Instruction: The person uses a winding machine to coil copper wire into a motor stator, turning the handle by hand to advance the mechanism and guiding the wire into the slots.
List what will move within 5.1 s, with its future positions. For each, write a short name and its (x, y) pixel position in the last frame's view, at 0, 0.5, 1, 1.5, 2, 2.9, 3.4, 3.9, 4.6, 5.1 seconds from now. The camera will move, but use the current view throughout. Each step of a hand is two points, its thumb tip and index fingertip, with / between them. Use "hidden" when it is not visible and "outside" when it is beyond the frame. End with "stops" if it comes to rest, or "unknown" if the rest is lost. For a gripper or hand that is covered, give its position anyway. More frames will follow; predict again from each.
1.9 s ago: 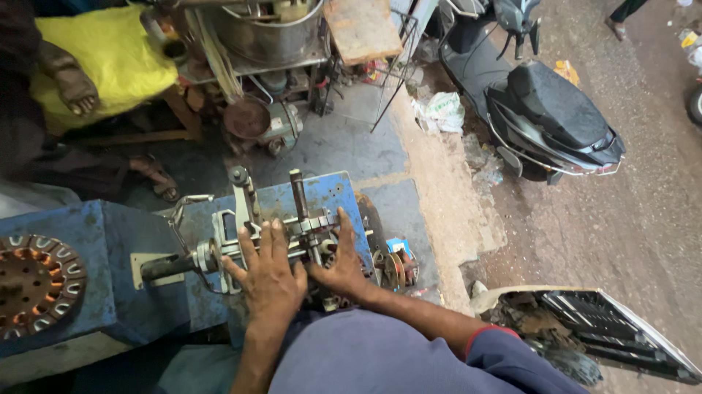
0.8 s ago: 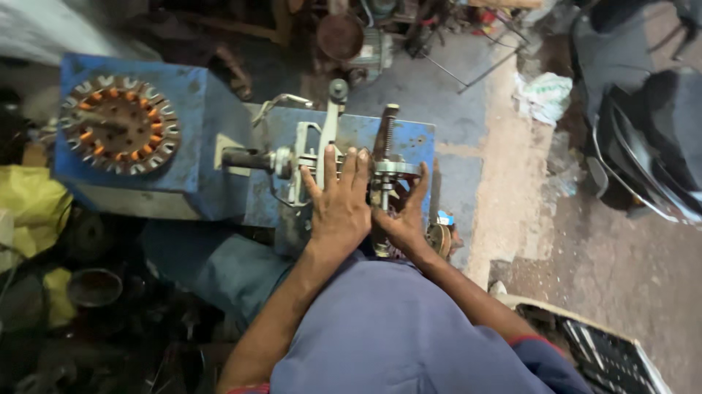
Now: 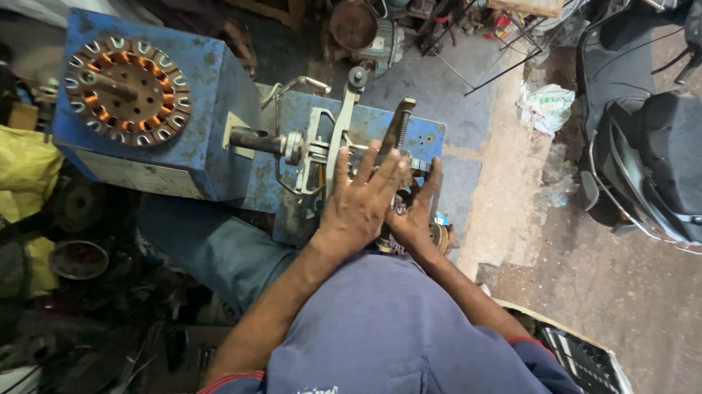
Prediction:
left hand: (385, 201)/(405, 159) (381, 188)/(377, 144) (373, 187)/(377, 143) (384, 192)/(397, 153) (381, 195)/(384, 148) (379, 199)/(383, 150) (380, 197)/(378, 149) (381, 198)/(387, 151) (378, 189)/(386, 147) (382, 188)/(370, 139)

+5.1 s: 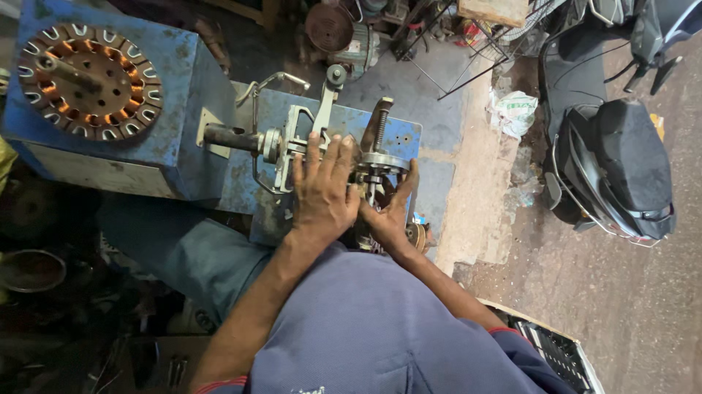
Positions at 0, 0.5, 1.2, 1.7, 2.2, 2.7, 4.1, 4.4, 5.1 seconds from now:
left hand: (358, 188)/(347, 139) (352, 181)/(355, 136) (359, 189)/(365, 146) (355, 189)/(358, 144) (360, 193)/(367, 151) (353, 194)/(354, 145) (359, 188)/(348, 144) (357, 191)/(363, 146) (362, 194)/(375, 154)

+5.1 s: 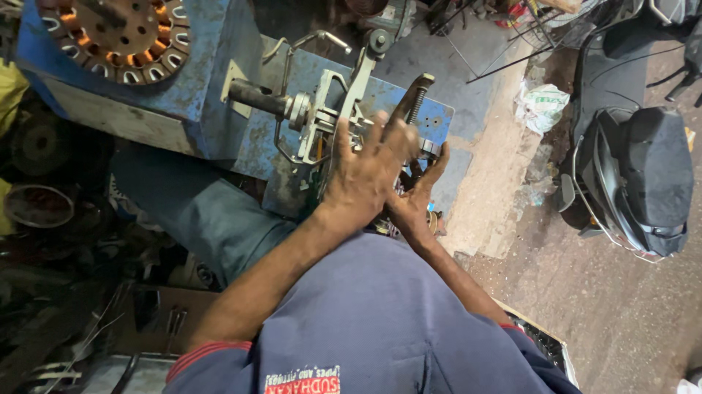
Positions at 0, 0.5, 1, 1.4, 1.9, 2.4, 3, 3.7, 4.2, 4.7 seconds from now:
left hand: (388, 173)/(409, 132) (384, 164)/(387, 120) (394, 168)/(411, 129) (385, 165)/(400, 121) (381, 164)/(382, 107) (391, 171)/(411, 128) (388, 182)/(408, 137) (409, 174)/(432, 119) (402, 177)/(427, 139) (391, 173)/(413, 128)
right hand: (375, 182)/(448, 144) (382, 181)/(448, 143) (377, 181)/(449, 142) (376, 179)/(450, 144) (381, 176)/(451, 142) (376, 168)/(435, 137) (385, 178)/(439, 144) stops

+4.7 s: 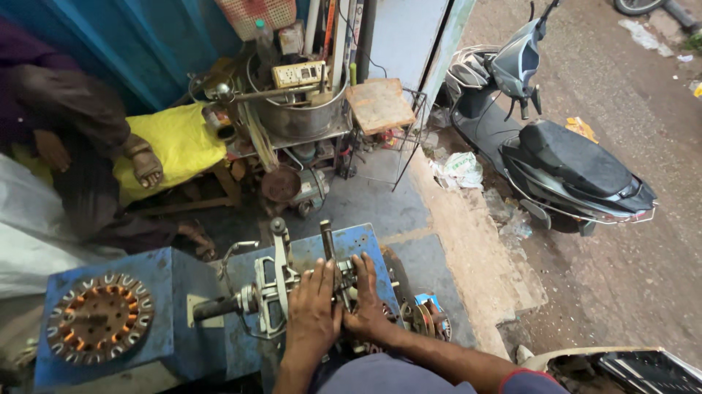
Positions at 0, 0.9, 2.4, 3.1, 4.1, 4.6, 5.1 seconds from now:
left hand: (339, 305)/(328, 265) (328, 304)/(319, 267) (333, 314)/(319, 272) (332, 322)/(308, 282) (316, 318)/(297, 284) (328, 325)/(310, 283) (327, 321)/(303, 283)
right hand: (342, 305)/(358, 258) (328, 302)/(352, 256) (330, 310)/(360, 260) (344, 314)/(371, 257) (338, 320)/(365, 262) stops

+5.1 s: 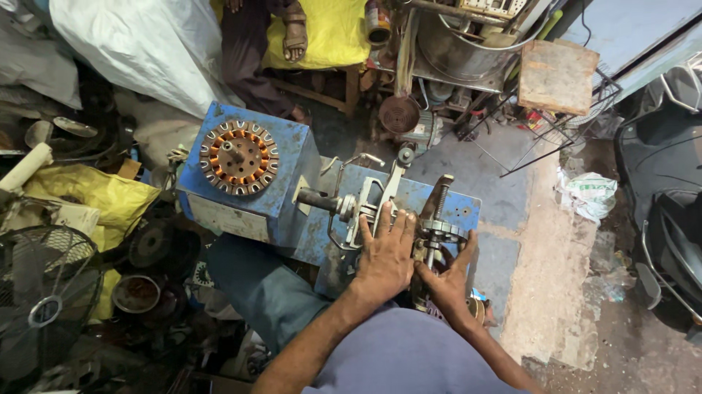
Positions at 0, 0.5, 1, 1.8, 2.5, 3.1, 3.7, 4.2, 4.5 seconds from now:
left hand: (413, 258)/(411, 214) (410, 256)/(416, 213) (410, 260)/(422, 216) (418, 247)/(431, 211) (423, 251)/(441, 219) (419, 246)/(436, 213) stops

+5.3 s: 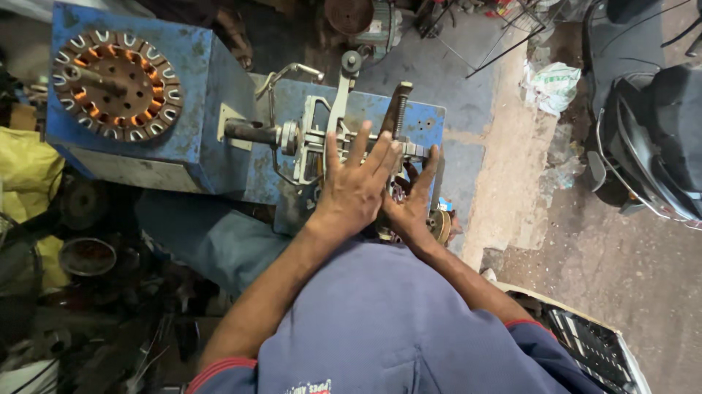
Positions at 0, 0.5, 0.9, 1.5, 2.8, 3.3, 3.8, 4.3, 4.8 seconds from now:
left hand: (377, 185)/(395, 145) (385, 189)/(403, 145) (409, 200)/(421, 142) (410, 198)/(428, 153) (373, 197)/(372, 152) (373, 202)/(369, 155) (364, 184)/(361, 142) (369, 180)/(362, 137) (359, 182)/(359, 143)
right hand: (378, 187)/(436, 150) (376, 192)/(435, 152) (378, 190)/(439, 150) (379, 189)/(430, 153) (605, 170)/(662, 160) (533, 176)/(550, 169) (421, 188)/(410, 205) (427, 184)/(422, 204) (429, 170)/(424, 183)

